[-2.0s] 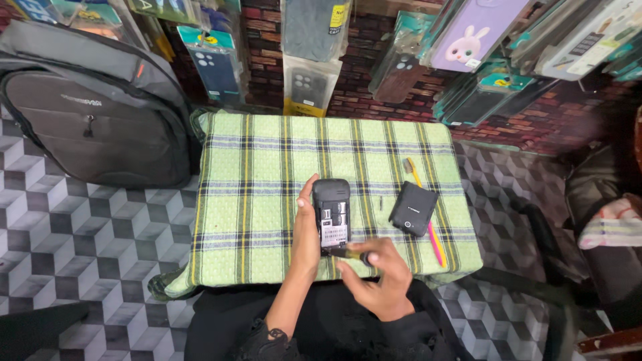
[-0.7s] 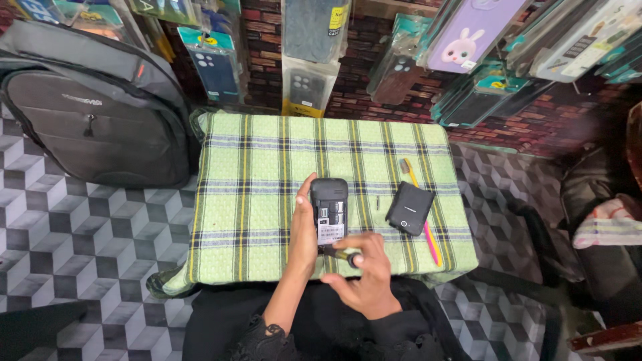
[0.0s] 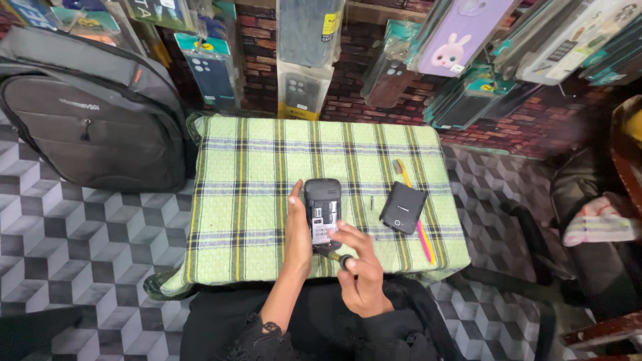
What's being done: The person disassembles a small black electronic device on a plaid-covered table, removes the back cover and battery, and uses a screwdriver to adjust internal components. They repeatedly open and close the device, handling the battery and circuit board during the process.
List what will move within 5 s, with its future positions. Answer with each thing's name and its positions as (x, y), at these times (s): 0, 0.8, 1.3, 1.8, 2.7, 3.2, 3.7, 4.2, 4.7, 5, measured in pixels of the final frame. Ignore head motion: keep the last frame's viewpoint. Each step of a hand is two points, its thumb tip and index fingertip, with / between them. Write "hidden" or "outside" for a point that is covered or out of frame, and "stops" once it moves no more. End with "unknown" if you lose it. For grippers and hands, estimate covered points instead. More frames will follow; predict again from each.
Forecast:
black mobile phone with open back: (324, 214) (324, 215) (325, 215) (261, 182) (242, 188) (253, 190) (296, 203) stops
black and green precision screwdriver: (335, 257) (339, 252) (332, 257) (379, 222) (320, 232) (341, 224) (376, 213) (380, 213) (393, 210) (394, 210)
left hand: (291, 196)/(301, 181) (291, 196)/(312, 183) (291, 195)/(312, 183) (199, 195)/(232, 168) (180, 199)/(212, 171) (227, 185)/(221, 162) (315, 215)/(317, 207) (318, 210)/(317, 210) (320, 221)/(320, 213) (323, 222)/(320, 215)
right hand: (340, 260)/(351, 263) (331, 253)/(359, 246) (323, 255)/(344, 258) (361, 224)/(410, 221) (308, 237)/(342, 228) (329, 228)/(371, 217) (366, 216)/(416, 210) (367, 214)/(419, 210) (383, 212)/(436, 209) (384, 212)/(437, 208)

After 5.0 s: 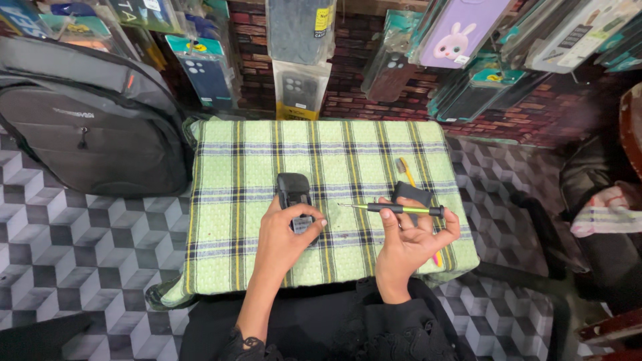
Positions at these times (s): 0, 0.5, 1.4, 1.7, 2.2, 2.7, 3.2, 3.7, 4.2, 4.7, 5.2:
black and green precision screwdriver: (396, 209) (352, 225) (332, 229) (332, 231) (337, 225) (337, 227) (334, 226) (334, 226) (367, 208) stops
left hand: (323, 222)/(320, 215) (294, 209)/(290, 174) (296, 211)/(288, 182) (296, 211)/(288, 182) (296, 212)/(287, 182) (296, 210)/(288, 181) (297, 210)/(286, 182) (297, 209)/(288, 181) (302, 202)/(317, 204) (316, 214)/(319, 210) (316, 212)/(318, 213)
right hand: (386, 211)/(441, 205) (341, 234)/(382, 213) (320, 237)/(356, 215) (322, 240)/(360, 217) (325, 236)/(365, 210) (325, 238)/(365, 213) (323, 236)/(362, 212) (323, 235)/(362, 213) (362, 210)/(411, 197) stops

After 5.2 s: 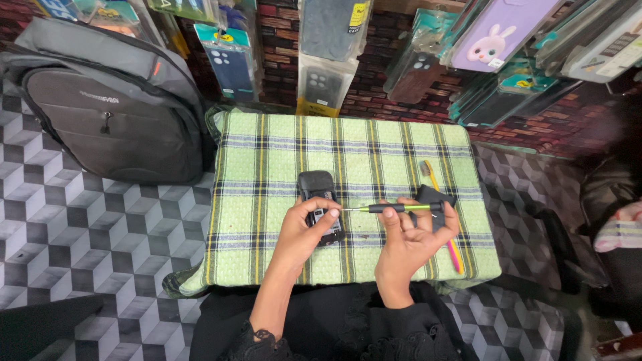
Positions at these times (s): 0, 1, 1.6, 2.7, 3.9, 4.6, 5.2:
black and green precision screwdriver: (395, 208) (358, 229) (353, 232) (346, 241) stops
left hand: (338, 211)/(340, 212) (317, 199)/(291, 178) (320, 201)/(301, 175) (320, 200)/(302, 176) (321, 201)/(305, 177) stops
right hand: (388, 210)/(439, 200) (348, 240)/(388, 219) (345, 242)/(382, 222) (332, 245)/(368, 229) (321, 250)/(355, 237) (330, 249)/(359, 237) (336, 249)/(362, 245)

